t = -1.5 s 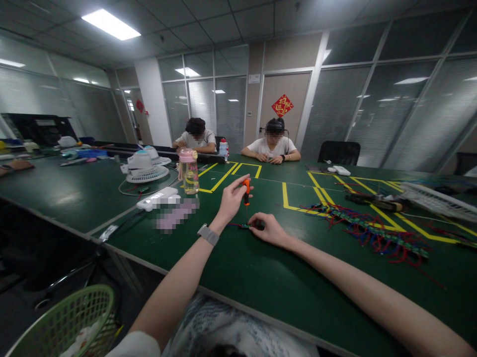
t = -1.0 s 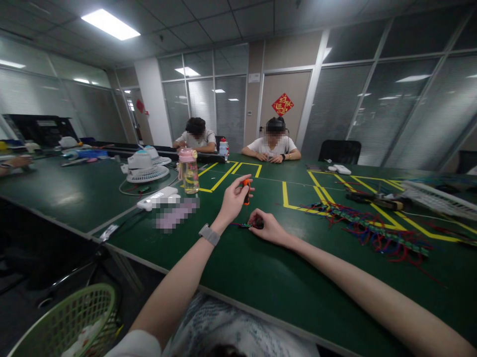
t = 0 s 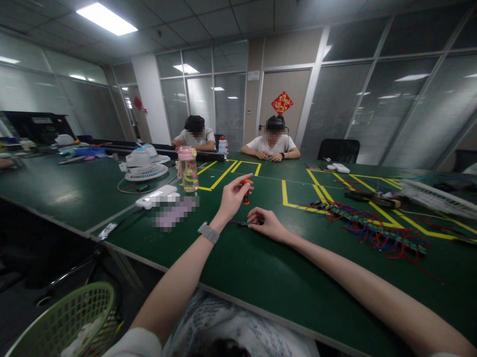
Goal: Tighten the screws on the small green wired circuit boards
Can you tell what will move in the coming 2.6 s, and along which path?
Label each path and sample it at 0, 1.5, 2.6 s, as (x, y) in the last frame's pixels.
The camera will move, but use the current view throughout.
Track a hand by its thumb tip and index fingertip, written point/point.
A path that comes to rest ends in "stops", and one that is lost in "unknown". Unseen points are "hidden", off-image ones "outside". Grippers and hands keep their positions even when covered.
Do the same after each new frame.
orange and black screwdriver: (247, 195) (227, 185) (241, 215)
left hand: (250, 184)/(252, 175) (235, 178)/(237, 170) (242, 226)/(243, 222)
right hand: (248, 227)/(248, 219) (250, 226)/(246, 226) (251, 224)/(249, 229)

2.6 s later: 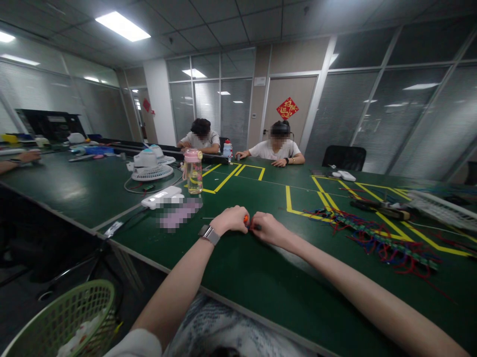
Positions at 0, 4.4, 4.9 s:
orange and black screwdriver: (244, 219) (235, 196) (236, 197)
left hand: (245, 231)/(246, 227) (243, 195)/(246, 194) (243, 196)/(246, 195)

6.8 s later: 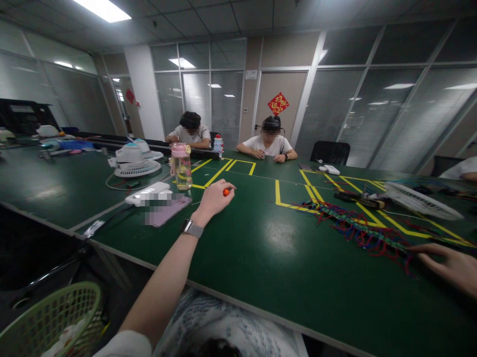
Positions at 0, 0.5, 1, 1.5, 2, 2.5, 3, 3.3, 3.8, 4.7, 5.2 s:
small green wired circuit board: (406, 251) (406, 251) (399, 250) (397, 249) (396, 250) (401, 250) stops
small green wired circuit board: (312, 205) (312, 205) (312, 205) (312, 205) (312, 205) (312, 205) (312, 205) (310, 205) (299, 202) (278, 197) (240, 247)
left hand: (233, 190)/(236, 191) (233, 190)/(236, 191) (233, 191)/(236, 192) (233, 191)/(235, 192) (233, 191)/(236, 192) (233, 191)/(235, 192) (233, 191)/(235, 192) (233, 191)/(235, 192) (233, 191)/(235, 192) (233, 191)/(235, 191) (234, 179)/(238, 183)
right hand: (415, 254)/(410, 252) (411, 255)/(410, 254) (408, 256)/(408, 255) (409, 249)/(411, 254) (410, 245)/(411, 253) unknown

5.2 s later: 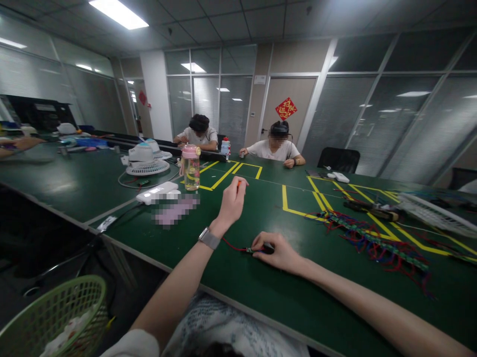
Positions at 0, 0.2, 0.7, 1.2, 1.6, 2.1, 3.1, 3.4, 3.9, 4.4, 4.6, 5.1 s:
orange and black screwdriver: (239, 188) (244, 203) (254, 210) (256, 212) (262, 217) (264, 218) (259, 212) stops
left hand: (245, 182)/(248, 187) (246, 183)/(248, 192) (255, 190)/(257, 202) (257, 193)/(260, 204) (267, 198)/(268, 209) (277, 203)/(279, 208) (262, 194)/(270, 199) (265, 196)/(269, 197) (263, 195)/(269, 199) (265, 197)/(270, 201) (262, 194)/(270, 196) (263, 195)/(271, 197)

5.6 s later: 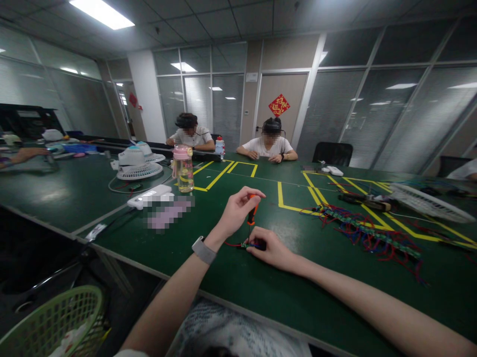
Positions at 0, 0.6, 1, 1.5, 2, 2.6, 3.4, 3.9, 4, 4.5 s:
left hand: (258, 196)/(263, 196) (260, 199)/(265, 196) (258, 197)/(266, 196) (257, 196)/(266, 195) (259, 198)/(267, 193) (262, 201)/(266, 197) (261, 200)/(264, 195) (257, 197)/(264, 190) (255, 195)/(263, 186) (256, 196)/(262, 186)

